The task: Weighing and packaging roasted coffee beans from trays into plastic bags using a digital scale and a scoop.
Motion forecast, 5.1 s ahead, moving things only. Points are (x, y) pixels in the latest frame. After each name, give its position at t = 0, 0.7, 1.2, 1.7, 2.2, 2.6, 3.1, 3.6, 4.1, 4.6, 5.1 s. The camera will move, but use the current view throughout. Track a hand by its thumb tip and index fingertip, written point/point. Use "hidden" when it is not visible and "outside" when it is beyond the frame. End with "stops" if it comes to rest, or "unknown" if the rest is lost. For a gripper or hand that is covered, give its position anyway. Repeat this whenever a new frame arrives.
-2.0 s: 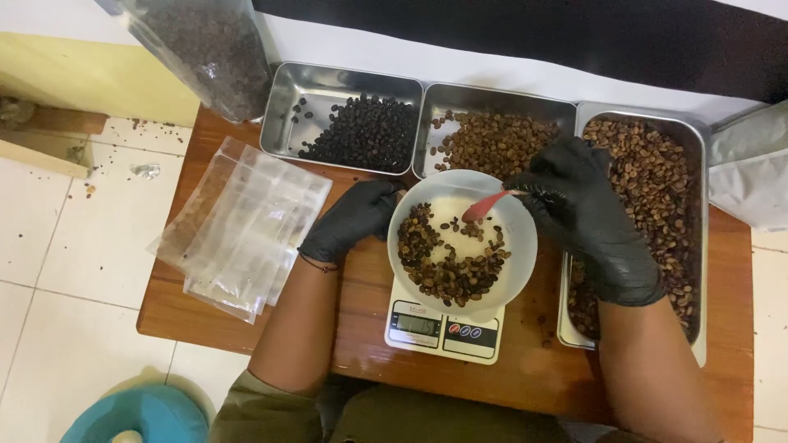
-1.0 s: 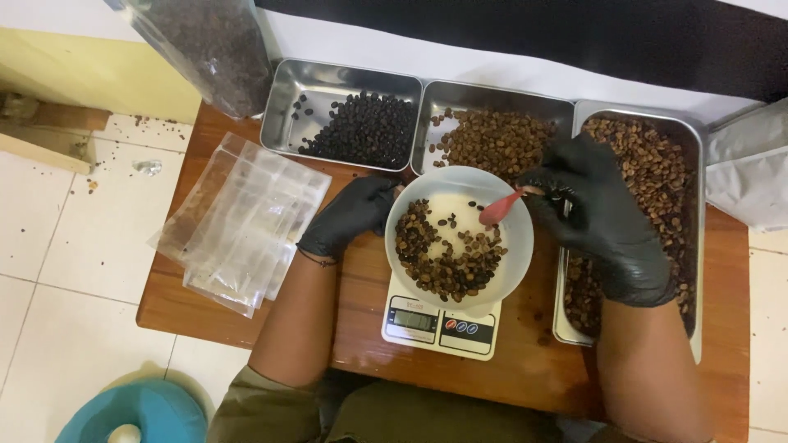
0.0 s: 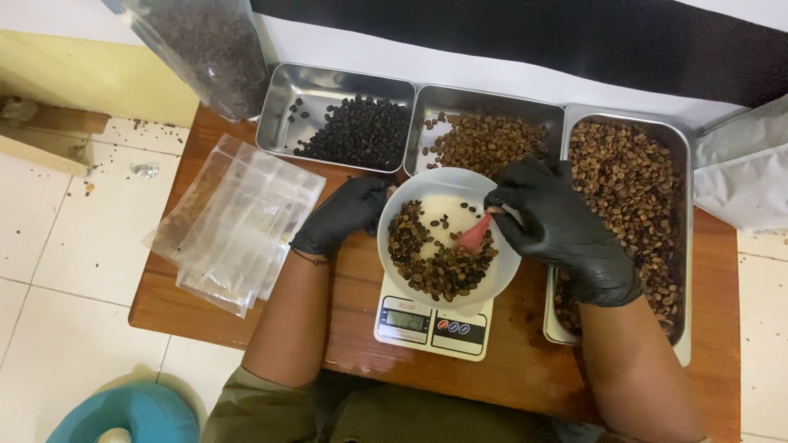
red plastic spoon: (474, 234) (457, 234) (456, 245) (452, 253) (499, 195) (547, 134) (453, 201) (425, 207) (423, 213) (422, 213) (428, 226)
right hand: (486, 213)/(495, 208) (476, 213)/(480, 211) (469, 218)/(473, 217) (470, 225)/(467, 226) (533, 166)/(529, 167) (590, 146)/(585, 127) (492, 192)/(480, 184) (464, 202)/(457, 197) (454, 207)/(453, 197) (456, 212)/(454, 201) (460, 214)/(456, 202)

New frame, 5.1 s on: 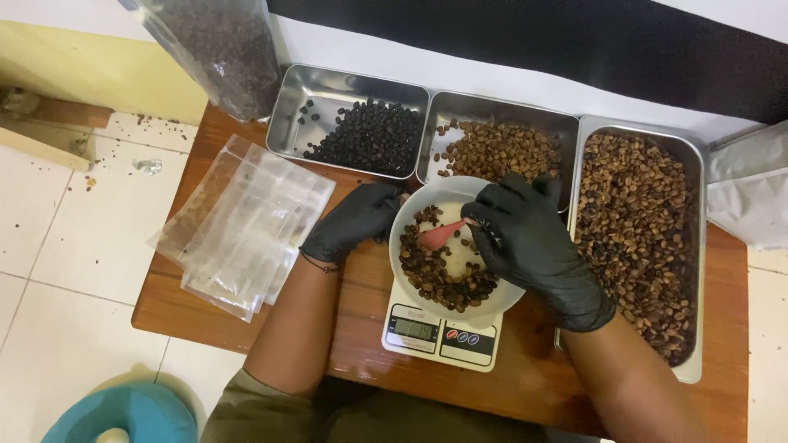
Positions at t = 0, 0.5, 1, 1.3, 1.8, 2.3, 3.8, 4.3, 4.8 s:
red plastic spoon: (438, 235) (447, 247) (445, 259) (447, 253) (455, 251) (461, 246) (464, 204) (457, 213) (446, 216)
right hand: (471, 224)/(468, 212) (476, 226)/(477, 221) (469, 241)/(473, 236) (476, 233)/(476, 226) (476, 229)/(480, 225) (485, 225)/(486, 224) (499, 199)/(496, 195) (482, 198)/(488, 201) (474, 202)/(476, 204)

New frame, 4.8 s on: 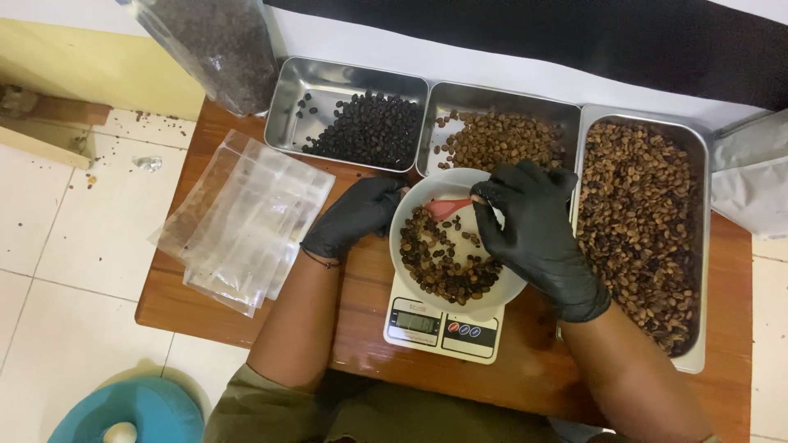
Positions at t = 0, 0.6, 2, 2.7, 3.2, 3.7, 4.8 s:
red plastic spoon: (446, 208) (440, 218) (438, 224) (437, 240) (459, 219) (586, 148) (650, 370)
left hand: (405, 194)/(408, 214) (406, 194)/(406, 218) (404, 194)/(406, 218) (408, 195)/(406, 218) (406, 194)/(405, 218) (367, 201)/(371, 223) (301, 304)/(302, 303)
right hand: (474, 193)/(476, 195) (463, 200)/(463, 203) (477, 208)/(471, 208) (465, 225)/(465, 218) (496, 197)/(496, 201) (643, 173)/(638, 165) (690, 412)/(677, 412)

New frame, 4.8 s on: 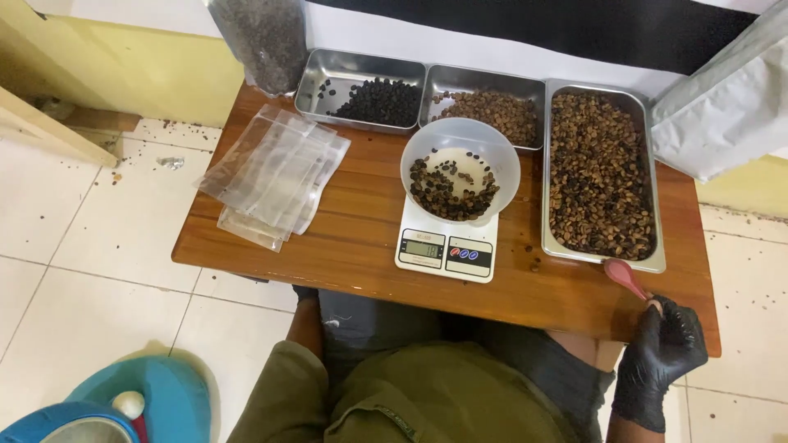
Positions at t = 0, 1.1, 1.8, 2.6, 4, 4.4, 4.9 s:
red plastic spoon: (622, 274) (636, 274) (632, 275) (650, 267) (492, 147) (488, 125) (479, 140)
translucent plastic bowl of coffee beans: (459, 171) (459, 171) (459, 171) (459, 171) (474, 140) (480, 123) (475, 141)
left hand: (309, 282)/(309, 282) (322, 316)/(285, 301) (337, 253)/(326, 240) (360, 326)/(355, 320) (434, 131)/(425, 109) (443, 112)/(434, 75) (445, 99)/(432, 87)
right hand: (657, 303)/(647, 305) (665, 300)/(653, 304) (666, 303)/(648, 316) (683, 295)/(664, 301) (535, 152)/(535, 142) (528, 113)/(524, 114) (519, 134)/(513, 122)

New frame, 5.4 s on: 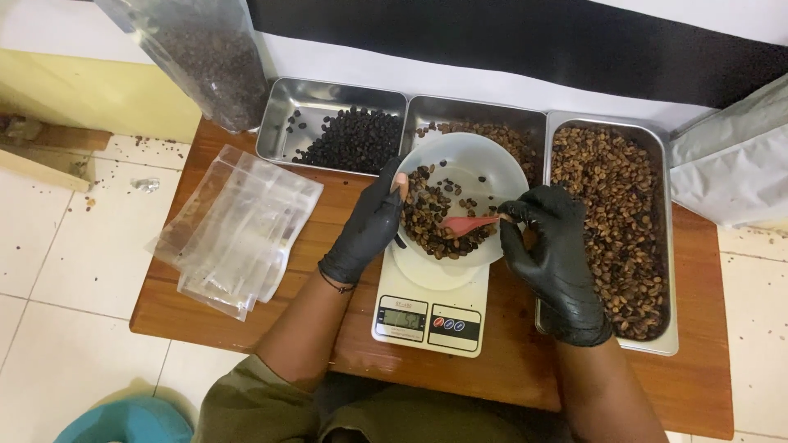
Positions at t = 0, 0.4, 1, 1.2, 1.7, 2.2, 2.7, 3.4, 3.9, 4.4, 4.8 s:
red plastic spoon: (462, 225) (459, 238) (507, 207) (534, 165) (474, 217) (436, 227) (434, 227) (429, 232) (429, 243) stops
translucent plastic bowl of coffee beans: (462, 199) (460, 203) (451, 220) (448, 237) (453, 212) (462, 204) (462, 202) (464, 208) (461, 208) (456, 210) (454, 208)
left hand: (416, 167)/(405, 146) (430, 166)/(410, 147) (412, 172)/(409, 150) (404, 191)/(426, 175) (421, 171)/(413, 147) (427, 177)/(409, 151) (418, 171)/(400, 149) (425, 171)/(409, 153) (426, 170)/(406, 155) (415, 170)/(401, 157) (409, 176)/(402, 158)
right hand: (503, 217)/(502, 210) (499, 224)/(497, 221) (567, 193)/(554, 194) (584, 181)/(583, 176) (526, 208)/(522, 205) (479, 228)/(480, 225) (486, 233)/(476, 226) (470, 231)/(468, 235) (470, 239)/(470, 244) stops

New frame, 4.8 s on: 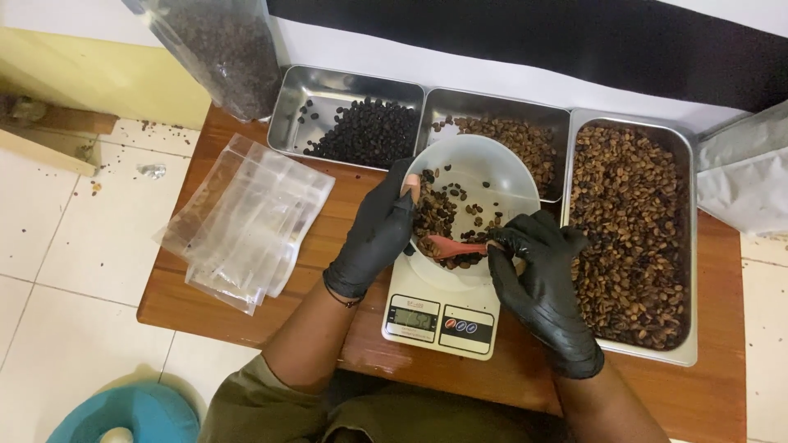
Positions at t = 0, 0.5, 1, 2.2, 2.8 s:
red plastic spoon: (446, 247) (456, 250) (559, 148) (641, 165) (663, 149)
translucent plastic bowl of coffee beans: (469, 206) (473, 209) (469, 225) (481, 204) (467, 234)
left hand: (427, 173)/(418, 153) (421, 187)/(420, 162) (408, 199)/(418, 166) (428, 174)/(420, 139) (433, 196)/(432, 165)
right hand: (490, 242)/(490, 245) (501, 238)/(499, 251) (608, 181)/(600, 170) (584, 227)/(598, 201) (617, 216)/(628, 186)

